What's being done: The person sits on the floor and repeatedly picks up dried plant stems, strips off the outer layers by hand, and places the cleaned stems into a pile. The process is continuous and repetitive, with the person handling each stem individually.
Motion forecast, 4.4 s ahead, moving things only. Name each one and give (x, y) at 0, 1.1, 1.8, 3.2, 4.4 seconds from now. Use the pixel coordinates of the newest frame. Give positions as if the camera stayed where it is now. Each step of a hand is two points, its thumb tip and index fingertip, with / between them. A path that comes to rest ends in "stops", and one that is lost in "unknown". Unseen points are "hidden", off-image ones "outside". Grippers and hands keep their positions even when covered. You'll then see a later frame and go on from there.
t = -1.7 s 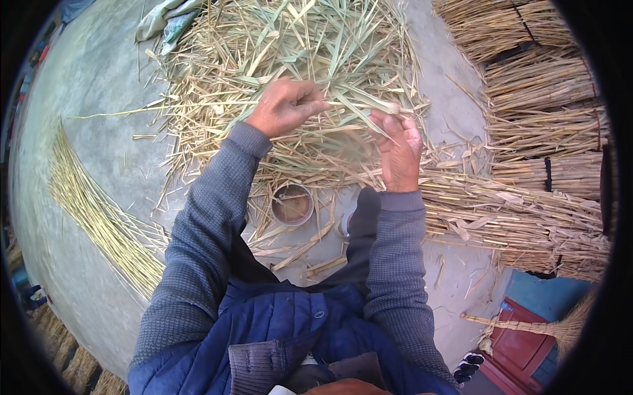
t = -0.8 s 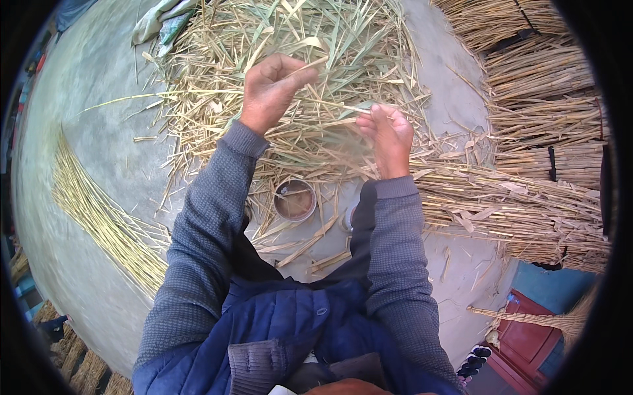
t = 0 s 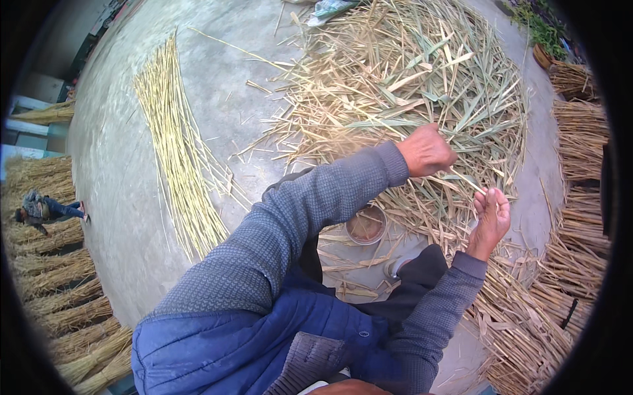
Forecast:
left hand: (443, 173)/(437, 163) (172, 207)/(175, 204) (348, 180)/(352, 166) (374, 204)/(381, 190) (380, 211)/(384, 197)
right hand: (493, 188)/(493, 189) (438, 183)/(441, 181) (358, 230)/(367, 222) (499, 323)/(500, 326) (507, 318)/(506, 318)

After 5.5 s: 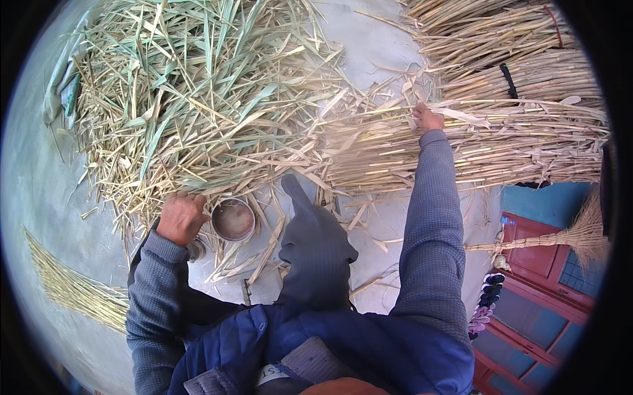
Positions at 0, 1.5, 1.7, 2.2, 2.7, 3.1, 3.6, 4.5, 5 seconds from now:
long yellow reed stem: (435, 111) (228, 104) (217, 108) (233, 103) (239, 114) (248, 113) (218, 118) (209, 120) (268, 88)
left hand: (208, 220)/(198, 209) (63, 170)/(69, 167) (78, 166)/(69, 162) (152, 154)/(146, 150) (176, 165)/(171, 154) (91, 145)/(93, 147) (153, 170)/(148, 152) (118, 167)/(108, 154) (133, 176)/(126, 174)
right hand: (417, 100)/(417, 104) (230, 76)/(242, 83) (221, 89)/(234, 89) (196, 135)/(201, 111) (200, 129)/(207, 115) (218, 116)/(225, 110) (206, 116)/(213, 109) (196, 115)/(206, 109) (179, 122)/(193, 118)

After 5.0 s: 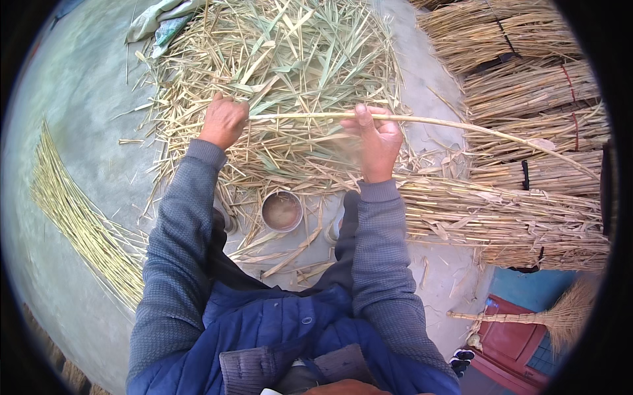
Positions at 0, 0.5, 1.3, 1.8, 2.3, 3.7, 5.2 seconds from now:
long yellow reed stem: (405, 118) (396, 119) (340, 116) (340, 120) (341, 119) (342, 122) (338, 123)
left hand: (245, 123)/(241, 118) (253, 123)/(244, 118) (292, 128)/(288, 122) (261, 110)/(258, 110) (291, 123)/(285, 107) (310, 129)/(308, 114) (238, 88)/(234, 88)
right hand: (358, 106)/(357, 110) (379, 113)/(375, 112) (357, 112)/(346, 109) (363, 115)/(355, 111) (345, 114)/(338, 112) (370, 119)/(367, 114) (414, 125)/(411, 120)

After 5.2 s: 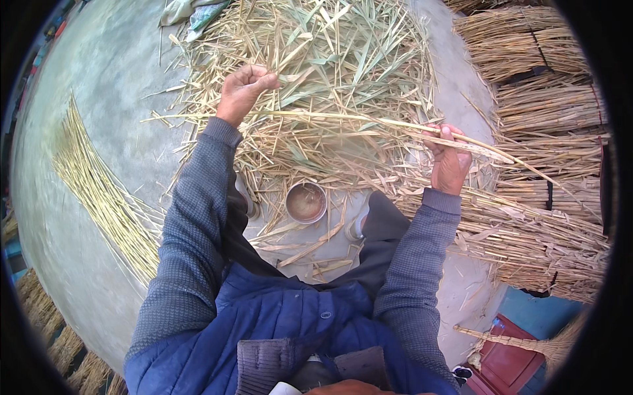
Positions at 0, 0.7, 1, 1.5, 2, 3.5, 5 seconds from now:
long yellow reed stem: (371, 118) (356, 109) (365, 112) (369, 111) (362, 107) (372, 116) (362, 103)
left hand: (272, 75)/(268, 75) (314, 114)/(308, 110) (287, 78)/(283, 77) (302, 111)/(297, 107) (280, 105)/(269, 104) (279, 44)/(273, 34) (310, 102)/(306, 92)
right hand: (446, 128)/(443, 123) (436, 116)/(429, 119) (436, 119)/(430, 120) (418, 115)/(415, 115) (419, 122)/(422, 119) (421, 121)/(417, 121) (420, 119)/(417, 114)

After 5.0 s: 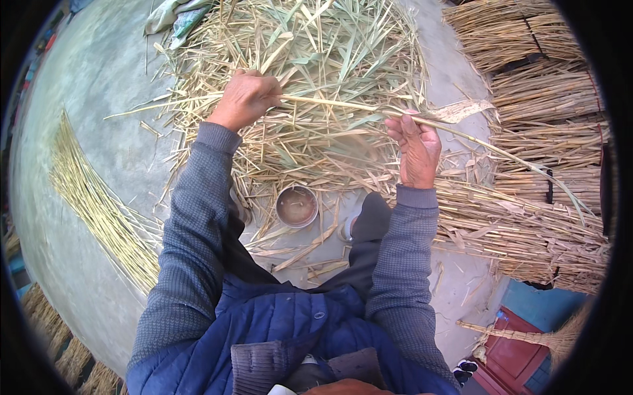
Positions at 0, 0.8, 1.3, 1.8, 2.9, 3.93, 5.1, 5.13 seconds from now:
long yellow reed stem: (341, 104) (340, 110) (328, 101) (321, 105) (322, 104) (322, 109) (308, 103) (308, 104)
left hand: (287, 106)/(283, 96) (228, 46)/(224, 44) (291, 105)/(284, 99) (346, 116)/(339, 109) (338, 113)/(334, 103) (336, 106)/(331, 103) (314, 89)/(309, 84) (331, 106)/(325, 97)
right hand: (405, 117)/(402, 112) (411, 121)/(410, 118) (412, 114)/(409, 111) (382, 111)/(378, 104) (374, 111)/(373, 106) (381, 115)/(379, 113) (381, 113)/(380, 107) (373, 113)/(373, 107)

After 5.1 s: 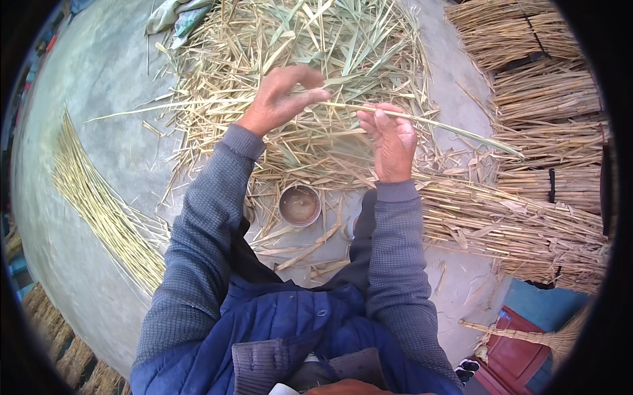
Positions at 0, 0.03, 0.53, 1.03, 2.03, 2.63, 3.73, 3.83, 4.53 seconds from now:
long yellow reed stem: (312, 102) (311, 103) (303, 95) (298, 100) (299, 105) (295, 101) (266, 100) (265, 101) (259, 113)
left hand: (317, 88)/(312, 83) (335, 105)/(328, 96) (287, 98)/(276, 99) (350, 110)/(343, 105) (335, 111)/(329, 105) (312, 106)/(304, 99) (338, 108)/(330, 102) (331, 110)/(324, 105) (369, 118)/(364, 115)
right hand: (384, 112)/(383, 106) (377, 112)/(376, 106) (399, 113)/(394, 104) (392, 115)/(381, 108) (400, 113)/(394, 104) (420, 119)/(416, 113) (403, 115)/(399, 115) (406, 116)/(400, 115) (401, 121)/(393, 121)

